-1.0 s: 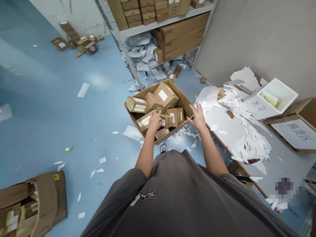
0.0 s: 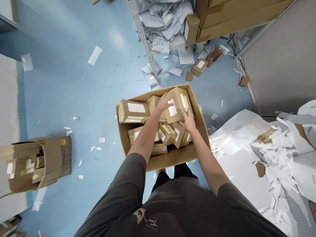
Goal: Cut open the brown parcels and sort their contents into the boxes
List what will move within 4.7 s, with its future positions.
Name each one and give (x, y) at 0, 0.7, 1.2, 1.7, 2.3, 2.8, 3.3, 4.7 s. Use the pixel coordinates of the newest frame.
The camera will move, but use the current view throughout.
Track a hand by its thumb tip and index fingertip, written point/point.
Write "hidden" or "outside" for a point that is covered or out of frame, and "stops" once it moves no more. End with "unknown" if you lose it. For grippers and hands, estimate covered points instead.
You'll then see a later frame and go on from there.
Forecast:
taped brown cardboard parcel: (178, 105) (180, 113) (189, 128) (243, 182) (247, 185) (254, 191) (264, 191) (261, 193)
left hand: (174, 104)/(169, 92) (177, 111)/(170, 100) (192, 134)/(196, 115) (273, 208)/(301, 203) (239, 205)/(254, 188) (263, 206)/(279, 198) (257, 203)/(280, 221) (258, 209)/(277, 198)
right hand: (180, 122)/(181, 109) (185, 130)/(182, 118) (190, 153)/(196, 143) (226, 202)/(251, 209) (239, 205)/(255, 205) (267, 219)/(274, 215) unknown

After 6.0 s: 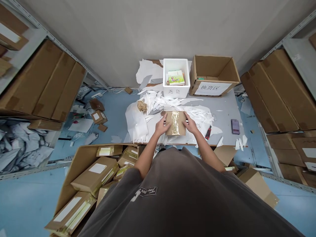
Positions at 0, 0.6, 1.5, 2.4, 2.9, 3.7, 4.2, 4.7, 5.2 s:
taped brown cardboard parcel: (175, 123) (176, 117) (176, 114) (179, 122) (178, 122) (177, 123) (178, 121) (178, 122) (175, 122)
red and black utility knife: (208, 132) (208, 132) (208, 132) (207, 125) (179, 116) hidden hidden (192, 136) (192, 129)
left hand: (170, 124)/(166, 114) (173, 128)/(168, 116) (172, 122)/(170, 108) (173, 127)/(171, 111) (176, 127)/(173, 111) (176, 126)/(173, 112) (176, 126)/(173, 111) (176, 127)/(177, 117) (174, 135)/(182, 128)
right hand: (183, 122)/(184, 113) (181, 128)/(183, 119) (197, 128)/(199, 124) (206, 123)/(208, 122) (177, 113)/(178, 114) (177, 122)/(179, 122) (185, 139)/(185, 139) (188, 130)/(190, 132) (185, 127)/(191, 127)

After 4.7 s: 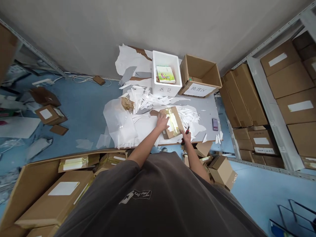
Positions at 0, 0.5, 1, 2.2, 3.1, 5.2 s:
taped brown cardboard parcel: (171, 122) (167, 122) (164, 125) (163, 125) (163, 126) (165, 122)
red and black utility knife: (185, 136) (184, 129) (183, 143) (182, 139) (180, 136) (177, 132)
left hand: (170, 128)/(170, 117) (167, 136)/(175, 128) (168, 140)/(172, 128) (171, 129)/(173, 121) (171, 129)/(172, 121) (165, 128)/(158, 118)
right hand: (181, 130)/(183, 132) (178, 128)/(183, 127) (179, 134)/(180, 137) (179, 139)/(179, 137) (178, 135)/(180, 134) (171, 128)/(174, 128)

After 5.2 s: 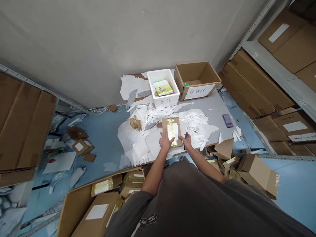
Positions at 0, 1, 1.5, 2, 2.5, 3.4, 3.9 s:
taped brown cardboard parcel: (172, 132) (168, 134) (168, 135) (168, 135) (168, 136) (168, 136) (170, 140)
red and black utility knife: (186, 138) (190, 145) (193, 151) hidden hidden (193, 139) hidden
left hand: (173, 137)/(164, 129) (176, 151)/(179, 137) (176, 151)/(178, 138) (177, 151)/(178, 137) (176, 142)/(178, 128) (175, 137)/(177, 130) (177, 138)/(174, 130)
right hand: (179, 136)/(183, 135) (184, 144)/(187, 145) (185, 143)/(189, 145) unknown

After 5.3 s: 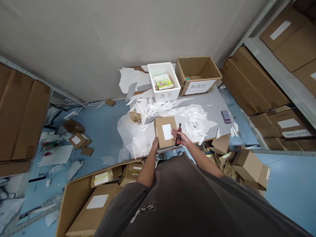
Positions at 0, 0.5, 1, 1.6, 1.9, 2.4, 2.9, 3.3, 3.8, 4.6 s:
taped brown cardboard parcel: (166, 132) (165, 133) (168, 127) (169, 128) (170, 128) (171, 127) (170, 128) (172, 127) (172, 127) (169, 130)
red and black utility knife: (179, 135) (181, 139) (177, 137) (178, 128) (170, 119) hidden hidden hidden (187, 138) (191, 141)
right hand: (176, 133)/(174, 130) (178, 136)/(176, 133) (173, 133)/(171, 131) (172, 121)/(174, 123) (168, 118)/(169, 119) (166, 121)/(169, 120) (173, 134)/(175, 130) (183, 144)/(183, 142) (180, 134)/(185, 134) (185, 136)/(187, 139)

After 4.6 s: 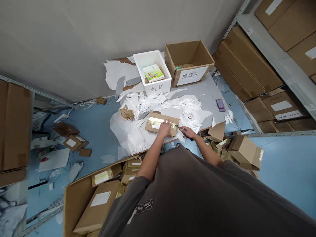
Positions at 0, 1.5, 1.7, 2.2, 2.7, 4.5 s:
red and black utility knife: (186, 133) (186, 132) (183, 131) (191, 124) (179, 129) (179, 125)
left hand: (172, 139)/(172, 126) (171, 126)/(171, 116) (171, 126)/(171, 118) (171, 126)/(171, 119) (164, 126)/(162, 115) (165, 140)/(167, 128)
right hand: (179, 129)/(181, 131) (183, 130)/(183, 132) (181, 132)/(182, 131) (189, 125)/(190, 124) (172, 130)/(177, 129) (174, 122)/(178, 123)

